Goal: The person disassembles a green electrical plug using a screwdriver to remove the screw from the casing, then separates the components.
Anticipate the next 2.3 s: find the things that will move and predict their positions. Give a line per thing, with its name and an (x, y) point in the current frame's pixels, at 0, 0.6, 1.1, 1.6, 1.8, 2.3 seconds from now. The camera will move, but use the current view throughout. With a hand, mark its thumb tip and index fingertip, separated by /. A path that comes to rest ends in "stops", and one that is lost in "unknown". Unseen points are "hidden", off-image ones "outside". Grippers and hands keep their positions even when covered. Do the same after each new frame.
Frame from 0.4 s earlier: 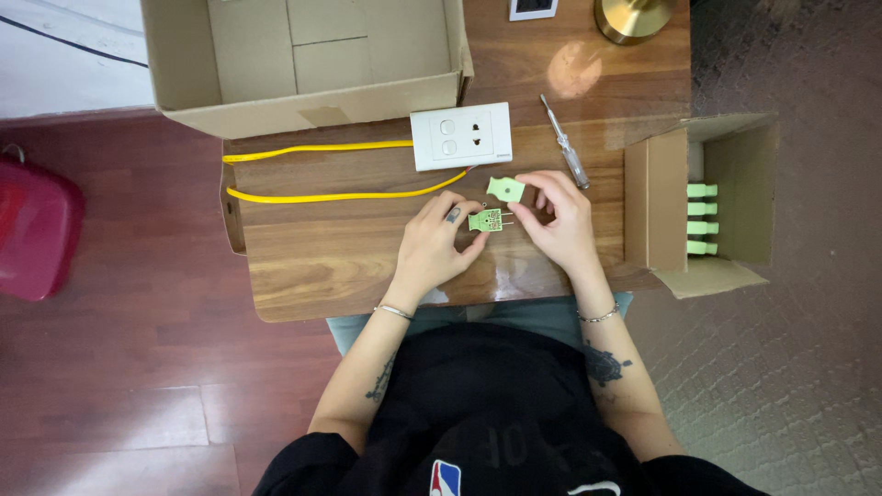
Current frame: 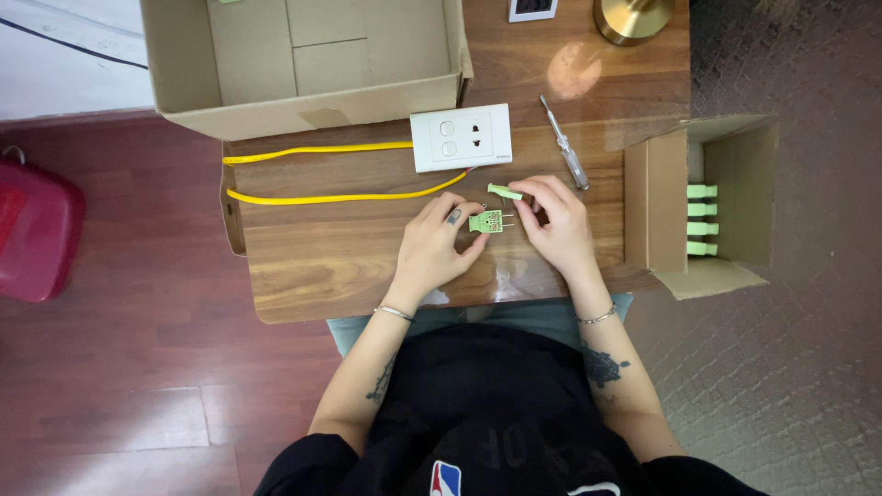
right hand: (520, 199)/(510, 188) (519, 196)/(514, 189) (524, 194)/(519, 192) (511, 217)/(512, 214) stops

